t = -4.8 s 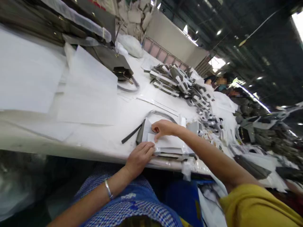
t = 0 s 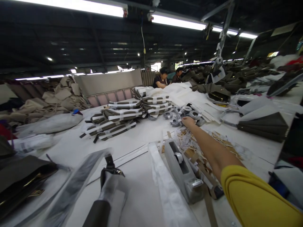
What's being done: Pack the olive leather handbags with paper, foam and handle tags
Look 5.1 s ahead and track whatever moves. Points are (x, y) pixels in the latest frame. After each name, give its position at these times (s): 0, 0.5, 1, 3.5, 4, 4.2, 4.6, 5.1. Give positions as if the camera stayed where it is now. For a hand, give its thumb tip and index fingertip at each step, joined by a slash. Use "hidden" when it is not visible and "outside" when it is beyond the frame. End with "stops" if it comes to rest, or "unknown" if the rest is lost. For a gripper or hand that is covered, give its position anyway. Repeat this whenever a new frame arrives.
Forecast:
coiled strap in plastic wrap: hidden hidden (168, 117) hidden hidden hidden outside hidden
small brown paper strip: hidden hidden hidden hidden (211, 175) (215, 180) (209, 193) (225, 210)

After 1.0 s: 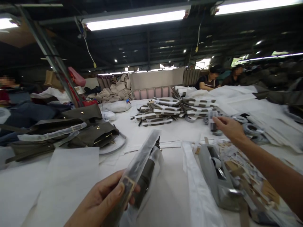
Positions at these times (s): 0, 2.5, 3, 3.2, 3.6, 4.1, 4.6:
olive handbag wrapped in white foam: (142, 183) hidden hidden hidden outside outside outside
coiled strap in plastic wrap: (213, 121) hidden hidden hidden (150, 171) (152, 181) (156, 196)
small brown paper strip: hidden hidden (257, 196) (262, 202) (248, 210) (267, 226) (170, 203)
right hand: (214, 120)/(213, 122) (243, 223)/(236, 217) (262, 207)/(260, 206) (274, 217)/(276, 210) (239, 219)/(249, 222) (267, 226)/(256, 225) (179, 223)/(177, 216)

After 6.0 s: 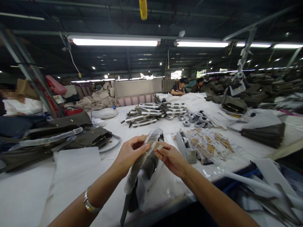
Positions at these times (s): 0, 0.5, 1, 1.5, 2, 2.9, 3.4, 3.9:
olive handbag wrapped in white foam: (144, 175) (143, 179) (144, 181) (146, 183) (148, 180) (144, 181) (145, 180) (150, 173)
small brown paper strip: (156, 146) (151, 147) (152, 145) (150, 146) (149, 144) stops
left hand: (150, 145)/(151, 140) (148, 148)/(149, 140) (146, 146)/(148, 141) (145, 148)/(148, 140) (144, 145)/(146, 143) (146, 147)/(148, 143) (149, 146)/(147, 141) (150, 147)/(146, 142)
right hand: (157, 146)/(154, 144) (151, 147)/(154, 150) (149, 147)/(154, 149) (148, 146)/(153, 149) (147, 145)/(152, 148) (149, 145)/(150, 149) (149, 146)/(148, 148) (191, 144)/(194, 148)

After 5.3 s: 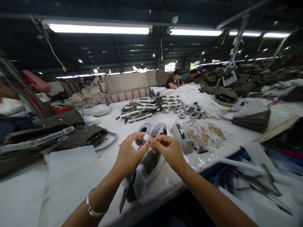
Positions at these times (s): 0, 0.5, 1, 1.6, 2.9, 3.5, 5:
olive handbag wrapped in white foam: (143, 172) (143, 172) (143, 173) (147, 171) (152, 154) (132, 156) (134, 158)
coiled strap in plastic wrap: (144, 133) (142, 133) (144, 134) (144, 132) (132, 153) hidden hidden
hang tag with string: hidden hidden hidden hidden (198, 127) (167, 151) (140, 157)
left hand: (147, 143)/(145, 136) (146, 144)/(144, 136) (149, 144)/(146, 136) (146, 139)/(138, 127) (138, 152)/(137, 142) (175, 131)/(175, 133) (117, 151)/(119, 147)
right hand: (151, 141)/(152, 145) (149, 140)/(153, 147) (157, 141)/(158, 131) (157, 140)/(149, 136) (200, 116)/(199, 118) (172, 124)/(169, 124) (142, 147)/(141, 151)

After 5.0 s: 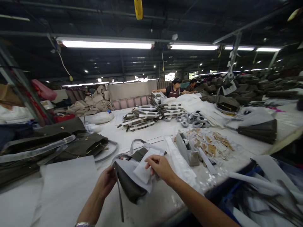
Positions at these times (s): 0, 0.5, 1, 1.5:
olive handbag wrapped in white foam: (137, 172) (157, 188) (167, 186) (164, 188)
hang tag with string: (144, 170) (159, 176) (175, 195) (184, 212)
left hand: (119, 163)/(121, 159) (158, 173)/(162, 166) (155, 189)/(157, 190) (134, 220)/(136, 221)
right hand: (146, 159)/(145, 164) (155, 167)/(153, 174) (169, 198)/(164, 196) (178, 216)/(177, 214)

